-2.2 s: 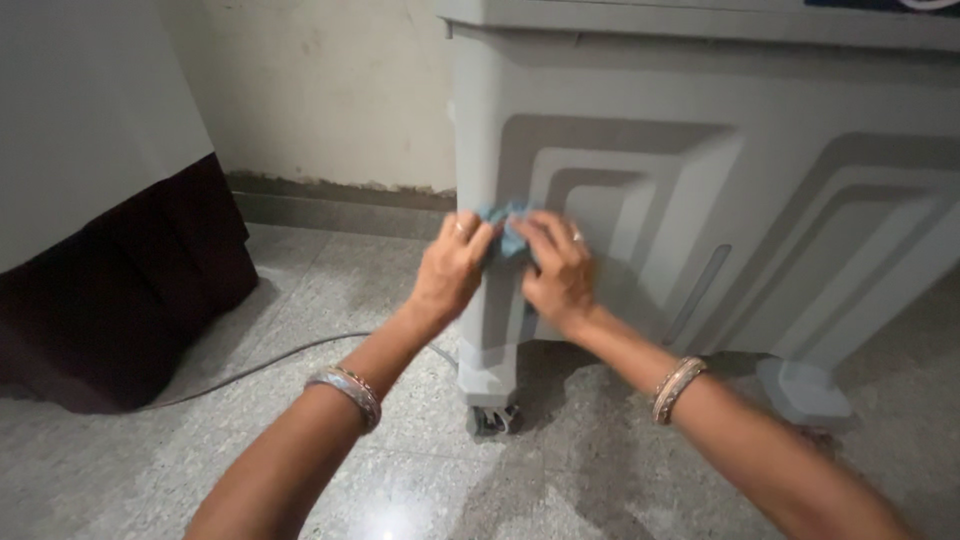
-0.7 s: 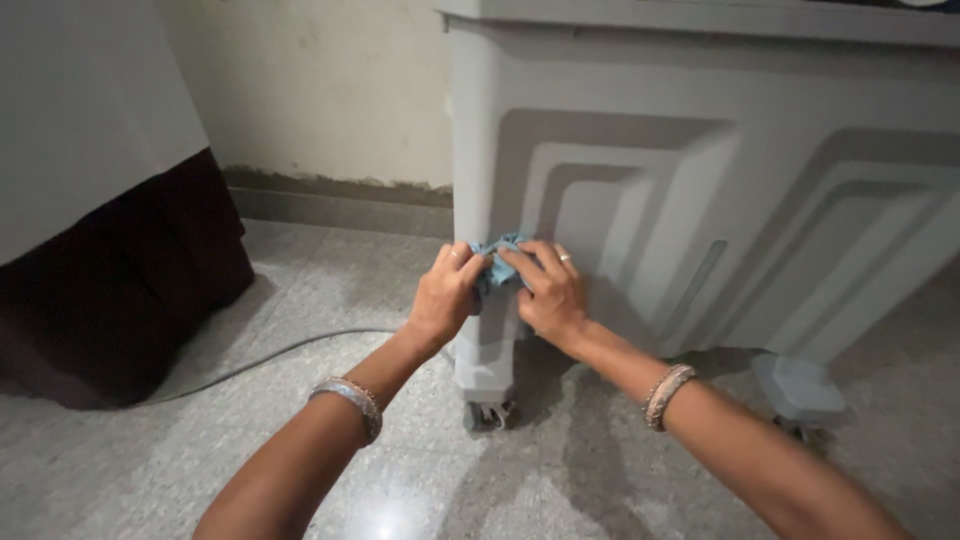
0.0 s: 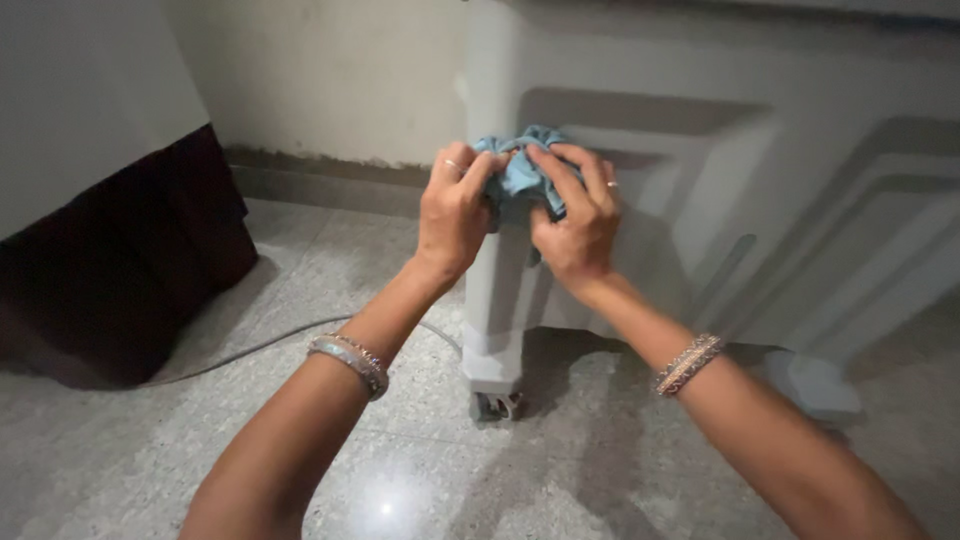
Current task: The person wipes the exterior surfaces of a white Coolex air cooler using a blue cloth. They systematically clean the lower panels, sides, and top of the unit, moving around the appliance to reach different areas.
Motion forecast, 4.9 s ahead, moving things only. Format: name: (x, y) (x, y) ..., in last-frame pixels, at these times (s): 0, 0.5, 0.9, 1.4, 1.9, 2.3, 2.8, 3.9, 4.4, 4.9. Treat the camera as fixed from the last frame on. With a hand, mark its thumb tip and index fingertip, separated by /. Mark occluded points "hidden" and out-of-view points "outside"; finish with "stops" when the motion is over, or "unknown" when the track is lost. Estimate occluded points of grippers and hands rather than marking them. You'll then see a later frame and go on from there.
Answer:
blue cloth: (521, 170) (517, 183) (512, 215) (503, 210) (501, 203) (497, 186) (511, 212) (511, 229) (512, 252) (508, 271)
left hand: (482, 194)/(496, 174) (480, 211)/(499, 188) (482, 229)/(495, 202) (472, 229)/(474, 199) (482, 233)/(478, 185) (469, 219)/(475, 179) (482, 240)/(492, 210) (482, 246)/(492, 224) (482, 273)/(491, 251) (484, 293)/(490, 272)
right hand: (545, 203)/(538, 158) (545, 228)/(531, 183) (533, 240)/(525, 199) (518, 233)/(499, 204) (519, 231)/(504, 193) (518, 224)/(509, 188) (534, 248)/(523, 215) (530, 259)/(526, 229) (525, 283)/(522, 255) (522, 297)/(521, 272)

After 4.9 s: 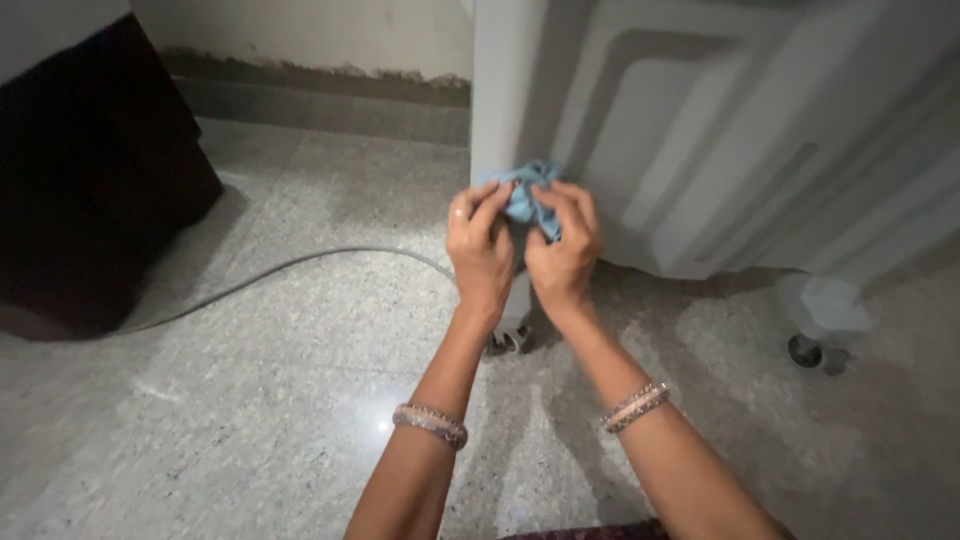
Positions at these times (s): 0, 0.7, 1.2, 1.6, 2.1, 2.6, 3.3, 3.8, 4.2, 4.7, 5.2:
blue cloth: (526, 198) (516, 230) (510, 166) (510, 161) (498, 293) (500, 314) (518, 319) (538, 319) (542, 322) (533, 199) (567, 158)
left hand: (497, 226)/(505, 201) (485, 245)/(495, 220) (471, 175)/(483, 144) (465, 176)/(476, 145) (472, 295)/(478, 278) (467, 299)/(470, 287) (491, 307)/(484, 302) (488, 289)/(491, 293) (495, 284)/(499, 287) (494, 204)/(494, 196) (524, 186)/(526, 172)
right hand: (542, 230)/(542, 200) (525, 250)/(522, 225) (501, 202)/(508, 162) (501, 196)/(508, 153) (502, 310)/(495, 279) (497, 308)/(489, 282) (526, 313)/(509, 288) (550, 308)/(533, 291) (547, 301)/(539, 287) (547, 225)/(550, 186) (581, 194)/(580, 149)

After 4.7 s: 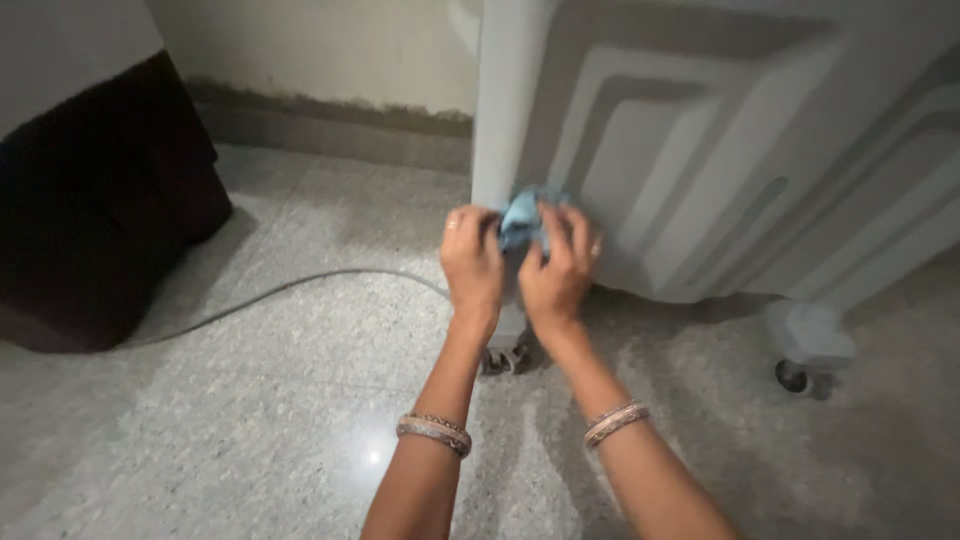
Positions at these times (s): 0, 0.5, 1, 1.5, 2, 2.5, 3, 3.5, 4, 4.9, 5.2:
blue cloth: (526, 219) (558, 182) (645, 106) (764, 89) (668, 233) (649, 266) (627, 288) (618, 293) (642, 131) outside outside
left hand: (491, 223)/(491, 215) (519, 206)/(520, 194) (607, 151)/(606, 129) (708, 147)/(710, 107) (645, 244)/(644, 225) (622, 290)/(628, 252) (611, 300)/(613, 270) (609, 315)/(603, 284) (596, 175)/(603, 124) outside outside
right hand: (539, 243)/(542, 207) (570, 215)/(569, 174) (651, 145)/(656, 94) (756, 134)/(773, 86) (674, 254)/(676, 219) (665, 284)/(659, 248) (646, 300)/(638, 270) (639, 307)/(635, 278) (649, 164)/(663, 113) outside outside

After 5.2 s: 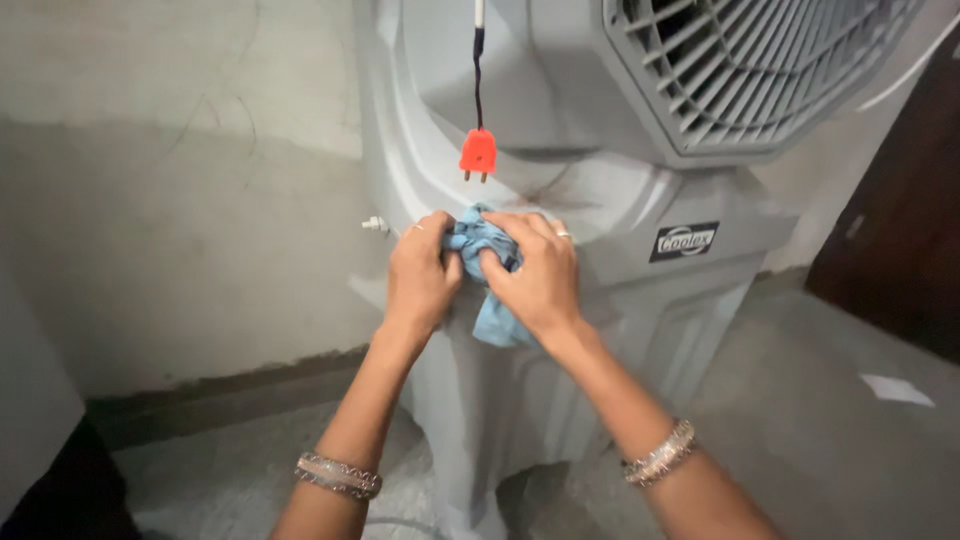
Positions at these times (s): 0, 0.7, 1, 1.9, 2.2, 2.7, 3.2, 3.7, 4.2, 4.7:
blue cloth: (485, 258) (544, 207) (533, 187) (541, 200) (547, 214) (523, 217) (489, 210) (454, 178) (449, 172) (456, 164)
left hand: (448, 249)/(449, 227) (522, 221)/(509, 205) (523, 202)/(509, 182) (524, 193)/(514, 168) (522, 207)/(516, 186) (506, 206)/(500, 188) (473, 180)/(467, 158) (443, 160)/(432, 131) (438, 158)/(426, 129) (444, 154)/(432, 122)
right hand: (489, 246)/(489, 211) (559, 191)/(557, 160) (552, 179)/(552, 150) (559, 176)/(551, 152) (566, 185)/(557, 161) (550, 183)/(530, 158) (495, 171)/(495, 163) (464, 147)/(461, 132) (460, 145)/(453, 123) (462, 145)/(463, 135)

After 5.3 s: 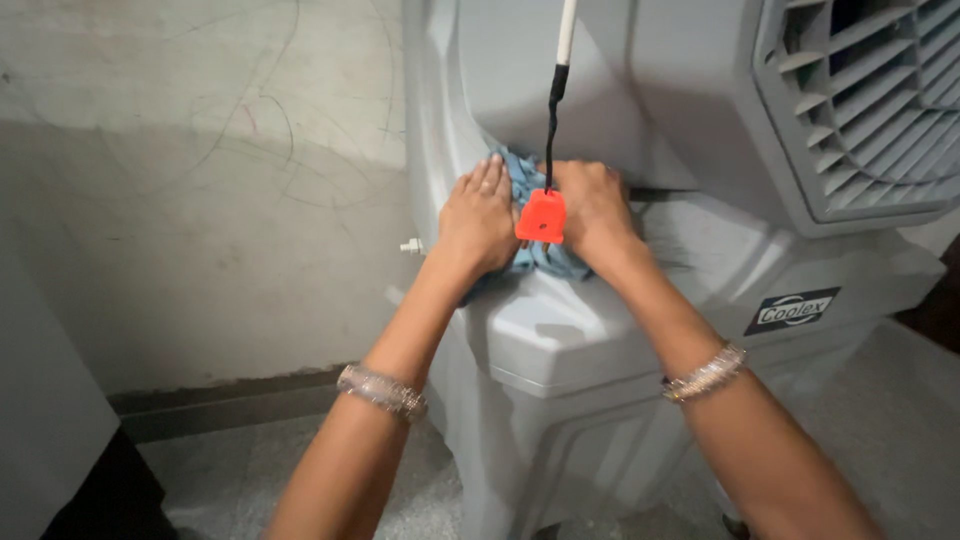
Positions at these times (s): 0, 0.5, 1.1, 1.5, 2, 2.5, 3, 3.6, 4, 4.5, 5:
blue cloth: (526, 218) (530, 232) (514, 83) (543, 99) (602, 46) (632, 62) (606, 52) outside outside outside outside
left hand: (518, 209)/(504, 169) (516, 212)/(506, 175) (478, 124)/(479, 68) (516, 178)/(511, 114) (502, 175)/(439, 157) (494, 162)/(439, 135) (487, 115)/(435, 69) outside (551, 101)/outside (490, 12)/outside outside
right hand: (536, 206)/(543, 194) (540, 219)/(541, 196) (537, 92)/(498, 40) (534, 109)/(513, 72) (639, 44)/outside (624, 46)/(608, 28) (617, 37)/outside outside outside outside outside

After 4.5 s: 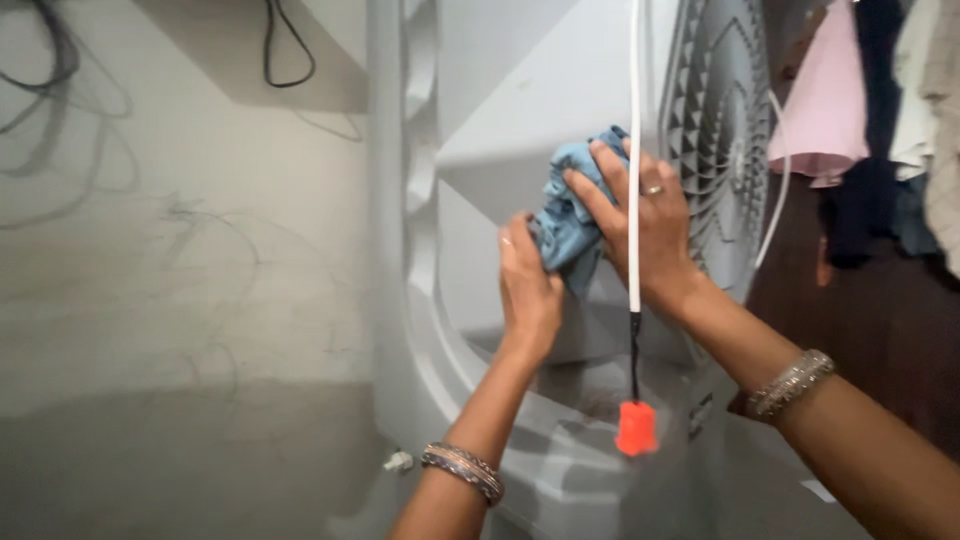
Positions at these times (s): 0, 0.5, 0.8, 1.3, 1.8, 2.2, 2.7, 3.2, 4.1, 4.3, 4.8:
blue cloth: (578, 202) (591, 195) (602, 187) (599, 186) (571, 186) (556, 231) (528, 219) (500, 209) (480, 226) (480, 199) (491, 261)
left hand: (545, 279)/(534, 229) (570, 245)/(551, 216) (624, 238)/(573, 197) (584, 231)/(565, 187) (557, 237)/(546, 195) (554, 270)/(545, 230) (526, 254)/(519, 218) (501, 256)/(492, 214) (476, 253)/(455, 198) (470, 232)/(466, 178) (487, 293)/(466, 238)
right hand: (600, 215)/(572, 187) (621, 220)/(592, 181) (633, 222)/(613, 177) (628, 224)/(607, 180) (600, 218)/(577, 176) (590, 255)/(556, 222) (561, 241)/(527, 212) (531, 229)/(502, 203) (504, 243)/(476, 220) (500, 230)/(476, 205) (516, 323)/(491, 282)

